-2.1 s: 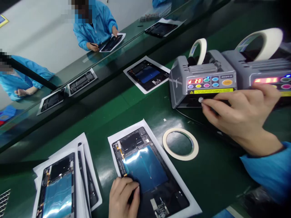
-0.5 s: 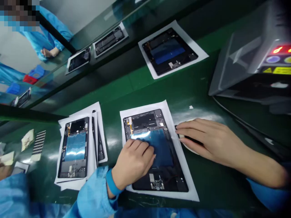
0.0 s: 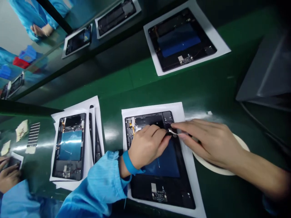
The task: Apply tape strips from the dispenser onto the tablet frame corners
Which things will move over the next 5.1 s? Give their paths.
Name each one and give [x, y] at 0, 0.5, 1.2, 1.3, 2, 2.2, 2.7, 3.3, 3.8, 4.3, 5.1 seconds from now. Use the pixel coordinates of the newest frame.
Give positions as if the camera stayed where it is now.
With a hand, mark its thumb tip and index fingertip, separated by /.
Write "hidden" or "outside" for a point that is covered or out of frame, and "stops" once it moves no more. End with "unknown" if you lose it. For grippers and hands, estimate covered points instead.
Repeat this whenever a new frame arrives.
left hand: [171, 136]/[166, 136] [171, 130]/[168, 133] [171, 130]/[171, 133] [169, 128]/[172, 132] [169, 129]/[171, 132] [170, 129]/[171, 133] [168, 131]/[171, 134] stops

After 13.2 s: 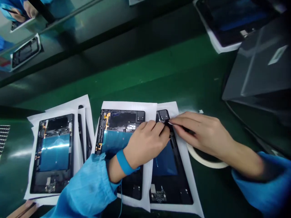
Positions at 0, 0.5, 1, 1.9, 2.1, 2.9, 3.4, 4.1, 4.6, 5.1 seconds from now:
black tablet frame on white sheet: [119, 142] [119, 142] [119, 142] [119, 142] [119, 142] [119, 142] [120, 160] [156, 180] [161, 164] [163, 165]
small white tape strip: [170, 123] [169, 131] [168, 135] [166, 123] [166, 123] [165, 125] [165, 125] hidden hidden hidden
left hand: [168, 137]/[166, 130] [169, 137]/[164, 130] [165, 143]/[164, 128] [164, 141]/[164, 130] [164, 141]/[164, 130] [141, 140]/[136, 123] [103, 132]/[99, 127] [118, 149]/[117, 139] [130, 152]/[128, 140] [134, 150]/[131, 139]
right hand: [175, 126]/[168, 124] [173, 133]/[166, 126] [173, 134]/[168, 126] [170, 124]/[171, 123] [170, 125]/[169, 123] [172, 141]/[166, 130] [147, 163]/[147, 156] [201, 172]/[190, 167] unknown

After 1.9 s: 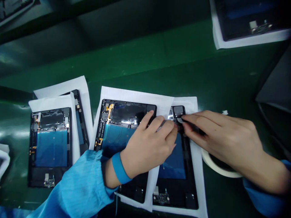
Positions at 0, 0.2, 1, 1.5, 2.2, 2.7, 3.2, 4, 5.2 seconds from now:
black tablet frame on white sheet: [122, 144] [122, 144] [122, 144] [122, 159] [168, 189] [168, 165] [171, 165] stops
white tape strip: hidden hidden hidden hidden hidden hidden [232, 168] [136, 125] [134, 123]
left hand: [176, 142]/[175, 128] [176, 142]/[175, 128] [153, 141]/[147, 118] [102, 125]/[97, 118] [124, 151]/[119, 135] [135, 152]/[132, 137] [139, 149]/[136, 135] [142, 149]/[141, 128] [137, 143]/[138, 124]
right hand: [185, 123]/[185, 121] [184, 123]/[183, 121] [185, 142]/[179, 129] [153, 164]/[153, 156] [232, 190]/[216, 182] unknown

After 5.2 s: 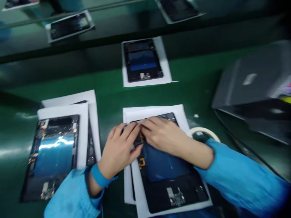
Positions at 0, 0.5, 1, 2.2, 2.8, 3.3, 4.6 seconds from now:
white tape strip: [138, 123] [144, 121] stops
small white tape strip: [276, 111] [282, 106] [282, 106] [177, 121] [177, 124] stops
left hand: [140, 143]/[140, 127] [139, 137]/[142, 124] [138, 137]/[144, 123] [166, 139]/[163, 129] [177, 130]/[172, 134] [176, 128]/[173, 131] [179, 128]/[172, 131]
right hand: [146, 134]/[142, 131] [264, 123]/outside [262, 122]/[290, 104] [181, 123]/[179, 122] [184, 124]/[180, 123] [183, 125]/[179, 125] [184, 132]/[181, 132]

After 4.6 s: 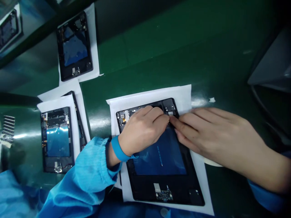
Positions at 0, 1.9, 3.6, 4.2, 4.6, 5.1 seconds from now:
black tablet frame on white sheet: [158, 153] [63, 150] [55, 145] stops
black tablet frame on white sheet: [75, 47] [75, 47] [151, 140] [151, 151] [154, 161] [151, 162]
white tape strip: hidden hidden hidden outside [261, 132] [127, 124]
left hand: [169, 121]/[163, 123] [38, 140]/[38, 131] [144, 204]/[147, 190] [147, 202]/[158, 196] [141, 181]/[136, 168] [136, 147]/[129, 128]
right hand: [177, 126]/[176, 124] [100, 105]/[102, 98] [194, 199]/[177, 183] outside unknown

